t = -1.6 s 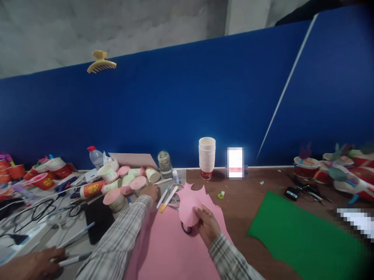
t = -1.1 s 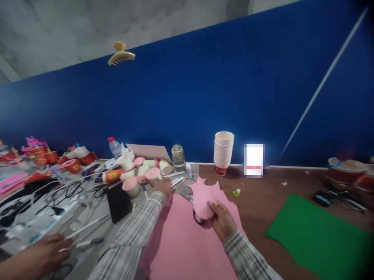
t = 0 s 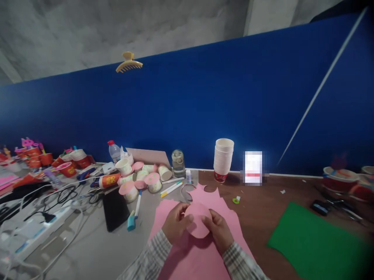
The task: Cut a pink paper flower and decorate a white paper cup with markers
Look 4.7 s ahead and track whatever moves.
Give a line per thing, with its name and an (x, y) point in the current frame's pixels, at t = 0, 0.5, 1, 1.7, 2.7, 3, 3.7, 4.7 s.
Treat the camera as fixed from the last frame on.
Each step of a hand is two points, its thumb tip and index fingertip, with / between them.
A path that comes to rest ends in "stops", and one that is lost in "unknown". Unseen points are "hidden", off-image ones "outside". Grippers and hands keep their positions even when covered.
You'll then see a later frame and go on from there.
pink paper circle: (198, 220) (188, 215) (193, 216) (181, 201) (181, 202) (182, 202) (198, 219) hidden
white marker with blue cap: (138, 203) (138, 203) (138, 203) (138, 203) (138, 203) (138, 203) (144, 198) (147, 201)
left hand: (193, 215)/(193, 211) (182, 208)/(181, 212) (184, 210)/(184, 218) (174, 202)/(175, 208) (174, 202)/(177, 205) (175, 203)/(179, 204) (141, 205)/(142, 199) unknown
right hand: (202, 217)/(200, 215) (201, 218)/(198, 217) (202, 218)/(206, 203) (200, 224)/(198, 212) (207, 221)/(202, 217) (203, 220)/(202, 216) (204, 219)/(206, 204) (204, 217)/(204, 209)

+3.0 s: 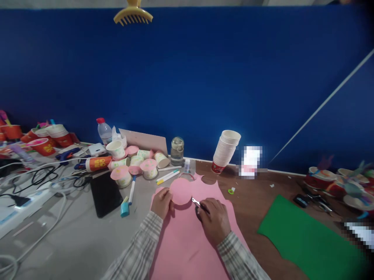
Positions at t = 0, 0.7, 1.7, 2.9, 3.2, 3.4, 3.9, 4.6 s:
pink paper circle: (181, 191) (196, 207) hidden (173, 186) (174, 186) (176, 188) (187, 200) (204, 217)
black-handled scissors: (198, 205) hidden (204, 204) (195, 209) (195, 209) (206, 195) (221, 190) (214, 194)
pink paper sheet with scalloped cut edge: (205, 191) (205, 191) (205, 191) (205, 191) (205, 191) (205, 191) (205, 201) (206, 205)
white marker with blue cap: (132, 190) (138, 185) (142, 188) stops
left hand: (174, 191)/(177, 193) (135, 192)/(136, 186) unknown
right hand: (201, 209)/(200, 205) (202, 208)/(204, 194) (201, 206)/(202, 198) (191, 216)/(192, 213) (195, 216)/(193, 211) (208, 204)/(207, 199) (219, 197)/(218, 191) (209, 200)/(211, 191)

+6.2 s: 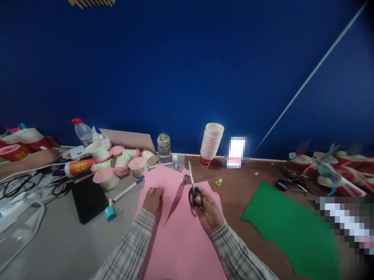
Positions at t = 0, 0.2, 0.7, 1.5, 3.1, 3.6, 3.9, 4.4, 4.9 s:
pink paper circle: (168, 184) (168, 184) (178, 190) (183, 193) (180, 193) (180, 193) (180, 193) (180, 193) (182, 196)
black-handled scissors: (193, 189) (191, 197) (196, 192) (201, 190) (193, 193) (194, 192) (195, 192) (198, 192) (193, 195)
pink paper sheet with scalloped cut edge: (167, 187) (162, 186) (175, 188) (183, 193) (175, 193) (172, 193) (174, 197) (178, 204) (174, 200)
left hand: (164, 186)/(161, 193) (162, 185)/(158, 193) (171, 187)/(169, 194) (176, 194)/(176, 193) (176, 195)/(177, 197) unknown
right hand: (196, 197)/(194, 188) (192, 206)/(188, 193) (188, 198)/(192, 186) (194, 193)/(198, 185) (186, 200)/(191, 187) (188, 198)/(191, 187) (189, 198)/(192, 187) (191, 195)/(195, 186) (187, 200)/(191, 188)

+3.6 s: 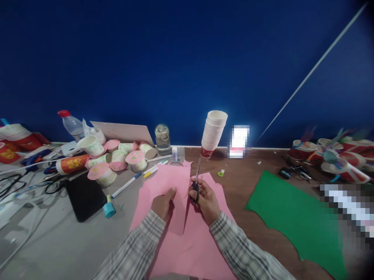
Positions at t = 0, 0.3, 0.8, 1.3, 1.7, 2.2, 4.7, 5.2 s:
pink paper sheet with scalloped cut edge: (172, 189) (175, 193) (179, 202) (175, 197) (176, 191) (177, 195) (174, 186) (174, 185)
right hand: (190, 192)/(192, 180) (191, 190)/(194, 180) (192, 188)/(196, 178) (189, 193)/(193, 180) (192, 189)/(195, 179) (198, 185)/(197, 177) (192, 188)/(196, 179) (195, 186)/(198, 179)

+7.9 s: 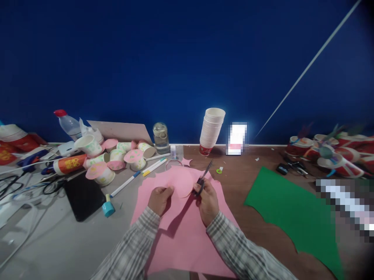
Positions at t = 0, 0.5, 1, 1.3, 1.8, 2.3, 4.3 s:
pink paper circle: hidden (186, 193) (179, 186) (170, 179) (168, 176) (167, 175) (175, 180)
black-handled scissors: (201, 182) (216, 174) (214, 172) (205, 178) (188, 194) stops
pink paper sheet with scalloped cut edge: (175, 193) (183, 192) (179, 182) (169, 175) (165, 172) (164, 171) (173, 176)
right hand: (196, 184)/(198, 178) (219, 172)/(205, 169) (216, 173)/(209, 170) (201, 181)/(200, 173) (182, 200)/(182, 189) (181, 202)/(180, 190) (182, 199)/(181, 195)

